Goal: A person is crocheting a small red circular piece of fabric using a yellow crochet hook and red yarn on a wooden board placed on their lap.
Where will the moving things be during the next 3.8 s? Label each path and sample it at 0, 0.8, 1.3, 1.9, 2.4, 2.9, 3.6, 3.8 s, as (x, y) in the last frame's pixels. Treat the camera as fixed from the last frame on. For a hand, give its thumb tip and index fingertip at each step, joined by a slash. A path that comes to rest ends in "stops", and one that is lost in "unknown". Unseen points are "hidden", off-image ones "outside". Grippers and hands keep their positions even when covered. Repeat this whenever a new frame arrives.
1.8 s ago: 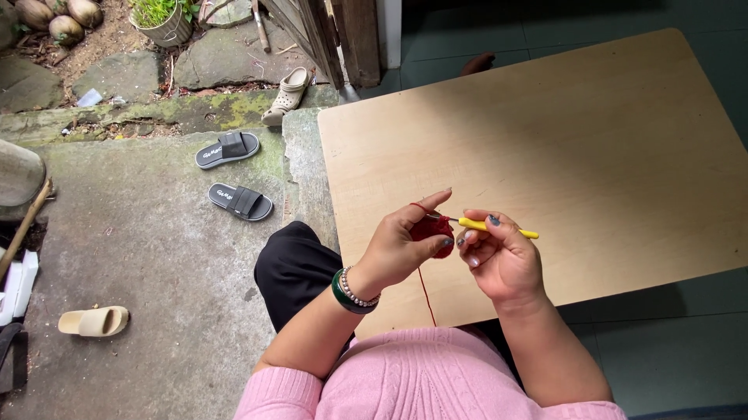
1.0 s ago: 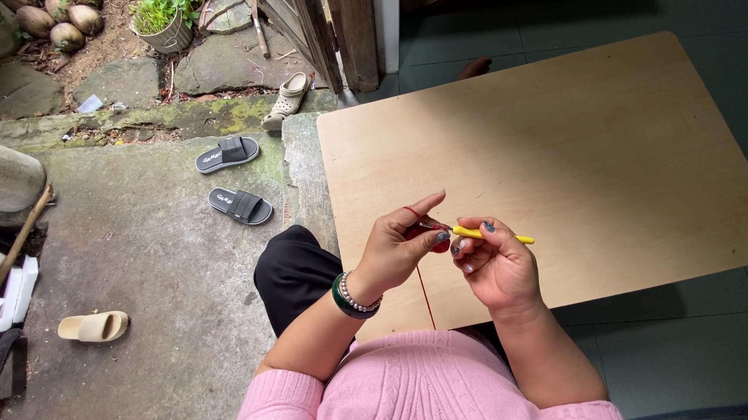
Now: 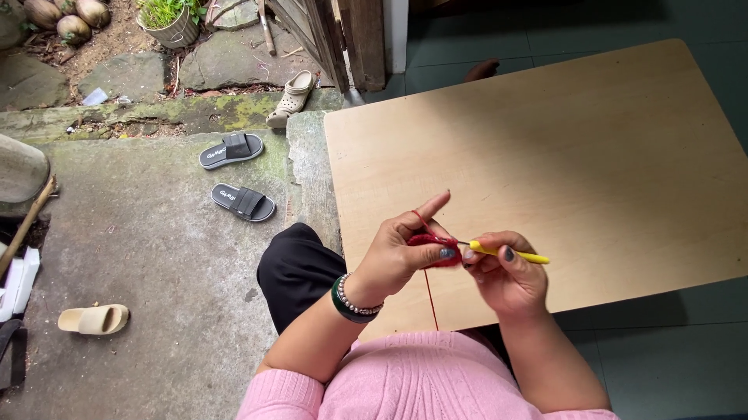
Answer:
yellow crochet hook: (500, 252) (530, 276) (526, 270) (520, 261) (525, 262) (522, 269) (528, 271) (517, 264)
red crocheted circle with trailing yarn: (436, 250) (435, 264) (433, 264) (438, 265) (439, 265) (439, 272) (440, 273) (444, 267)
left hand: (455, 256)/(445, 197) (449, 274)/(462, 215) (443, 276)/(469, 228) (451, 274)/(471, 222) (452, 271)/(469, 221) (449, 276)/(474, 231) (448, 280)/(480, 238) (456, 275)/(477, 231)
right hand: (505, 249)/(488, 238) (520, 281)/(502, 272) (525, 275)/(505, 269) (526, 259)/(504, 255) (525, 264)/(507, 255) (524, 279)/(506, 268) (532, 278)/(512, 272) (521, 264)/(500, 258)

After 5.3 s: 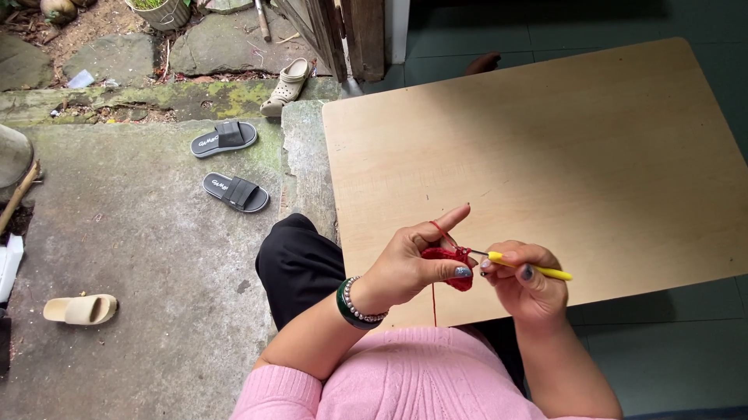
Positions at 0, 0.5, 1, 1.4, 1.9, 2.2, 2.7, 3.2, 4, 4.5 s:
yellow crochet hook: (514, 262) (529, 280) (529, 290) (533, 298) (516, 287) (515, 272) (526, 280) (510, 280) (519, 290) (530, 299)
red crocheted circle with trailing yarn: (450, 266) (441, 264) (436, 269) (437, 274) (455, 268) (458, 262) (454, 262) (455, 264) (445, 268) (441, 273)
left hand: (474, 278)/(469, 210) (462, 275)/(469, 221) (451, 281)/(470, 233) (447, 289)/(475, 250) (481, 280)/(488, 230) (482, 265)/(482, 221) (481, 268)/(477, 214) (476, 264)/(467, 205) (461, 270)/(464, 259) (457, 276)/(458, 272)
right hand: (523, 269)/(507, 259) (525, 288)/(509, 283) (522, 299)/(506, 297) (527, 305)/(509, 303) (511, 288)/(498, 278) (518, 272)/(505, 264) (522, 281)/(508, 271) (509, 284)/(495, 270) (511, 297)/(495, 288) (527, 309)/(510, 301)

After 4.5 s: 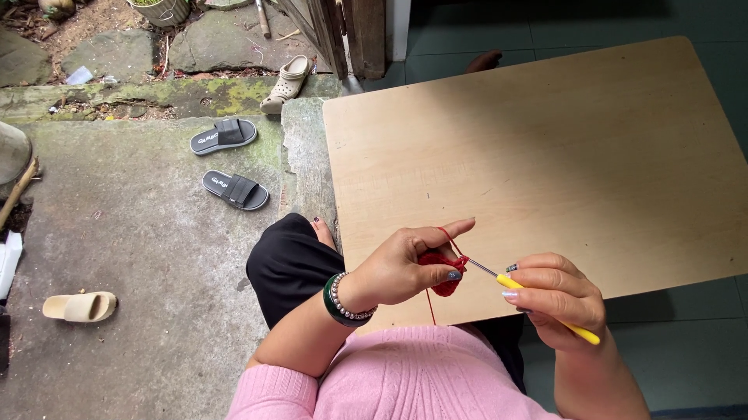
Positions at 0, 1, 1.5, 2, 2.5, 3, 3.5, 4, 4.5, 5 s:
yellow crochet hook: (531, 297) (507, 249) (501, 254) (499, 249) (489, 263) (508, 257) (511, 257) (532, 263) (543, 273) (493, 297)
red crocheted circle with trailing yarn: (442, 271) (456, 257) (453, 256) (449, 251) (453, 260) (467, 264) (465, 273) (456, 282) (452, 279) (455, 269)
left hand: (457, 274)/(459, 270) (471, 256)/(472, 209) (474, 254)/(468, 207) (457, 257)/(456, 201) (463, 264)/(474, 237) (468, 255)/(461, 202) (462, 260)/(466, 216) (458, 265)/(474, 229) (453, 264)/(471, 228) (456, 255)/(460, 209)
right hand: (527, 307)/(510, 299) (516, 249)/(504, 239) (506, 253)/(496, 234) (505, 249)/(496, 236) (479, 267)/(470, 244) (497, 260)/(493, 243) (508, 262)/(504, 243) (533, 273)/(516, 263) (529, 280)/(511, 273) (479, 285)/(469, 269)

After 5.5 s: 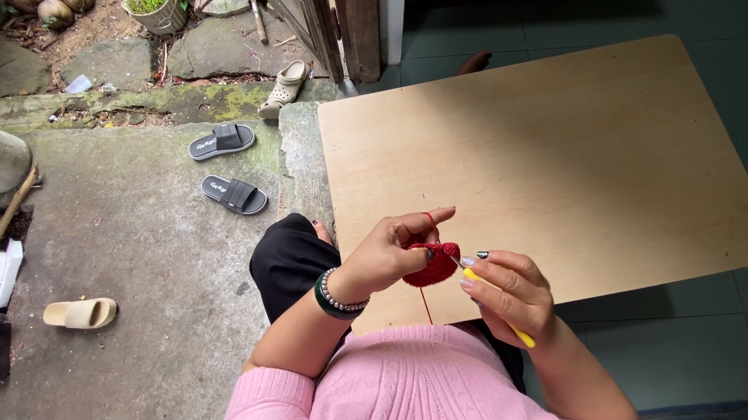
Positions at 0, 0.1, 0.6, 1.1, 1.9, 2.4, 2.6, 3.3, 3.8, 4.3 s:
yellow crochet hook: (491, 300) (497, 301) (516, 296) (524, 257) (526, 252) (513, 255) (508, 244) (475, 203) (458, 195) (458, 195)
red crocheted circle with trailing yarn: (430, 264) (432, 264) (440, 256) (453, 257) (447, 263) (454, 265) (447, 262) (432, 222) (423, 210) (423, 210)
left hand: (427, 253)/(424, 255) (437, 252)/(428, 258) (445, 252)/(431, 259) (454, 263)/(458, 215) (455, 257)/(461, 217) (463, 259)/(471, 240) (458, 259)/(467, 227) (440, 215)/(438, 189) (351, 230)/(333, 207) (337, 302)/(306, 277)
right hand: (481, 293)/(467, 284) (486, 292)/(472, 283) (507, 289)/(486, 280) (523, 258)/(504, 249) (523, 251)/(505, 243) (510, 254)/(490, 244) (507, 241)/(489, 230) (478, 197)/(465, 187) (501, 242)/(502, 224) (477, 323)/(488, 306)

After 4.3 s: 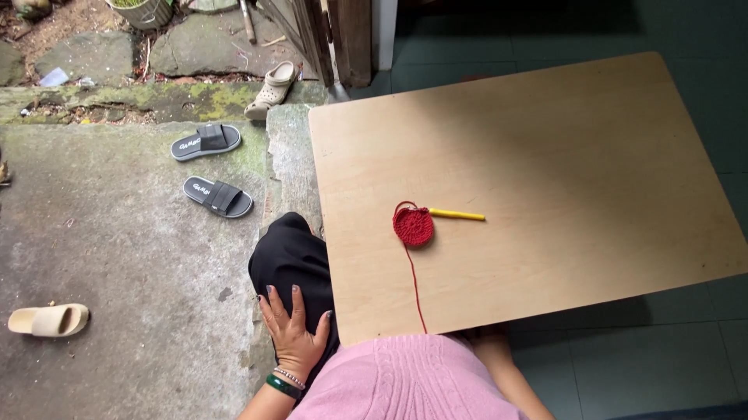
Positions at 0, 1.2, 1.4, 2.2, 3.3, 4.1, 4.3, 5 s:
yellow crochet hook: (450, 213) (450, 213) (450, 213) (450, 213) (461, 215) stops
red crocheted circle with trailing yarn: (414, 226) (414, 226) (414, 226) (414, 226) (414, 226) (414, 226) (414, 226) (425, 216)
left hand: (327, 314)/(296, 289) (315, 199)/(309, 199) (321, 209)/(308, 205) (314, 186)/(311, 173) (422, 326)/(418, 327) (403, 257)/(400, 232) (409, 264)/(413, 246) (418, 273)/(421, 260)
right hand: (466, 333)/(477, 316) (547, 331)/(568, 316) (566, 342)/(589, 329) (637, 325)/(664, 316) (453, 219)/(452, 214) stops

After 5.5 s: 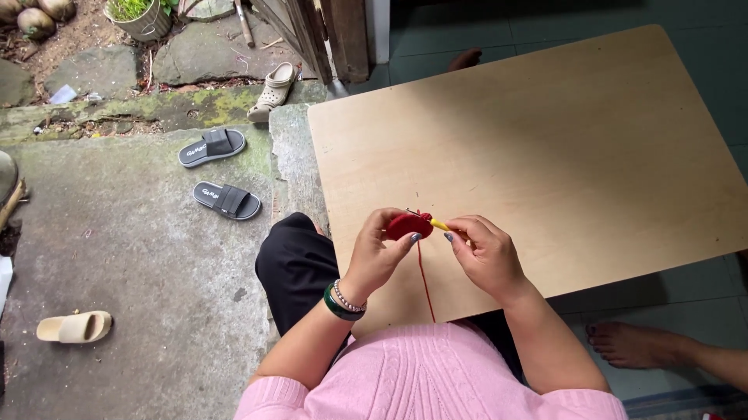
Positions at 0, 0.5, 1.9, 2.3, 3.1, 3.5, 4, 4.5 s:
yellow crochet hook: (450, 230) (448, 252) (473, 245) (499, 230) (543, 261) (530, 265) (515, 254) (511, 249)
red crocheted circle with trailing yarn: (408, 226) (413, 252) (429, 246) (464, 251) (492, 273) (482, 268) (460, 249) (463, 251)
left hand: (419, 235)/(407, 212) (414, 239)/(410, 219) (433, 255)/(413, 192) (408, 264)/(421, 194) (445, 199)/(507, 201) (451, 267)/(506, 179) (466, 247)/(452, 175) (463, 276)/(476, 189)
right hand: (452, 234)/(447, 226) (455, 264)/(445, 255) (446, 240)/(446, 216) (483, 228)/(480, 214) (512, 255)/(514, 240) (505, 255)/(509, 240) (496, 247)/(489, 235) (500, 245)/(489, 229)

